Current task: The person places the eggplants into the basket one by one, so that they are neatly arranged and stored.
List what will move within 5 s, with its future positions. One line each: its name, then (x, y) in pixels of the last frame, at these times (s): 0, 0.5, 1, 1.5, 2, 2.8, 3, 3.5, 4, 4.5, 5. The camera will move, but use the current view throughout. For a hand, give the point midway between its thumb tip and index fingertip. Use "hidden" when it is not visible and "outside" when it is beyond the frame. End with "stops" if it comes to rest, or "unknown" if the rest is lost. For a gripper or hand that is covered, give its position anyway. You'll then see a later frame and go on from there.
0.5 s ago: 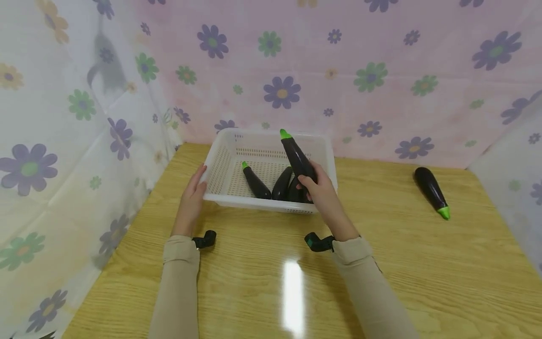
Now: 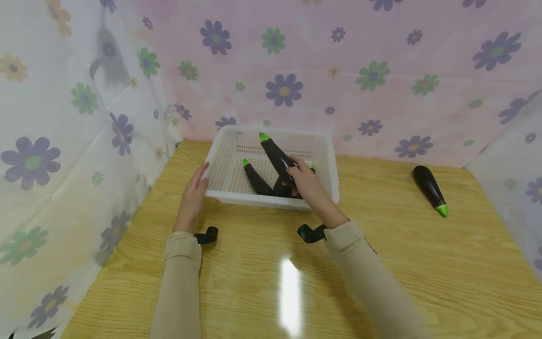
dark purple eggplant with green stem: (279, 159) (262, 166) (252, 178) (256, 187) (256, 183) (251, 186) (251, 186) (253, 185) (251, 187) (254, 182) (254, 182)
dark purple eggplant with green stem: (257, 180) (257, 180) (257, 180) (263, 184) (270, 188) (263, 189) (263, 189) (267, 186) (265, 187) (271, 181) (271, 181)
right hand: (293, 160) (271, 165) (254, 173) (250, 187) (251, 179) (249, 186) (249, 186) (250, 169) (251, 174) (258, 179) (272, 175)

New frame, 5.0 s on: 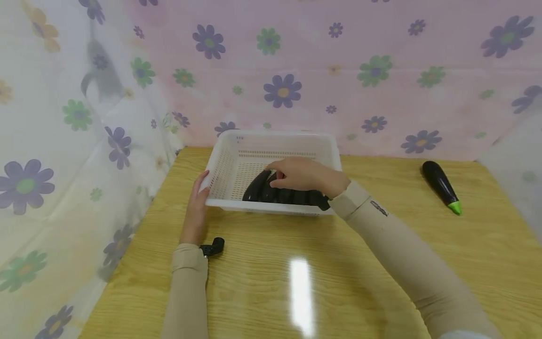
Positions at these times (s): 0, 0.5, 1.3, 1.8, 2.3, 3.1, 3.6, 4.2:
right hand: (273, 179) (283, 201) (327, 201) (375, 180) (423, 185) (476, 199) (476, 204) (467, 196)

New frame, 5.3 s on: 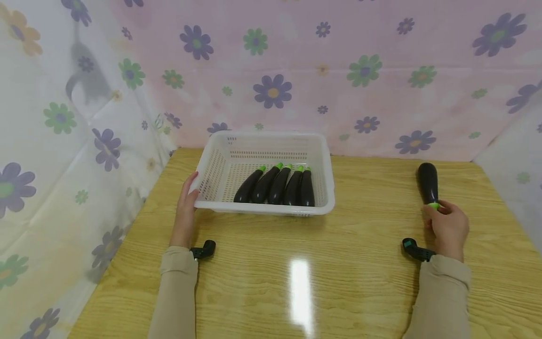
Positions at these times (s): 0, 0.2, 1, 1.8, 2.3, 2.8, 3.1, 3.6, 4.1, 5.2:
dark purple eggplant with green stem: (429, 186) (428, 185) (438, 185) (444, 190) (438, 194) (427, 195) (425, 194) (422, 193) (420, 188) (405, 178)
right hand: (440, 203) (440, 203) (464, 196) (479, 193) (475, 187) (462, 180) (457, 178) (436, 183) (428, 187) (417, 175)

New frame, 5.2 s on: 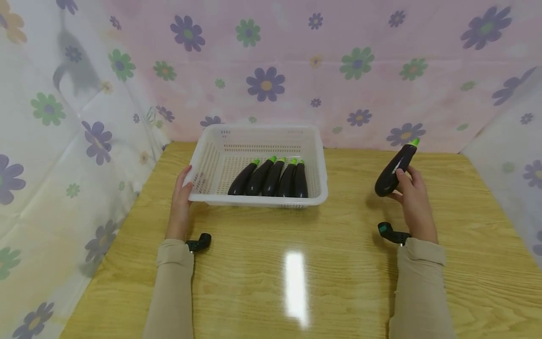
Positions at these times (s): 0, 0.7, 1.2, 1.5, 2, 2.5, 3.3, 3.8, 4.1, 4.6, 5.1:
dark purple eggplant with green stem: (395, 170) (362, 169) (338, 164) (314, 161) (267, 165) (243, 164) (218, 174) (218, 175) (216, 176) (224, 179) (226, 180)
right hand: (407, 167) (375, 165) (353, 161) (327, 156) (278, 161) (249, 158) (214, 175) (215, 180) (214, 182) (217, 180) (229, 172)

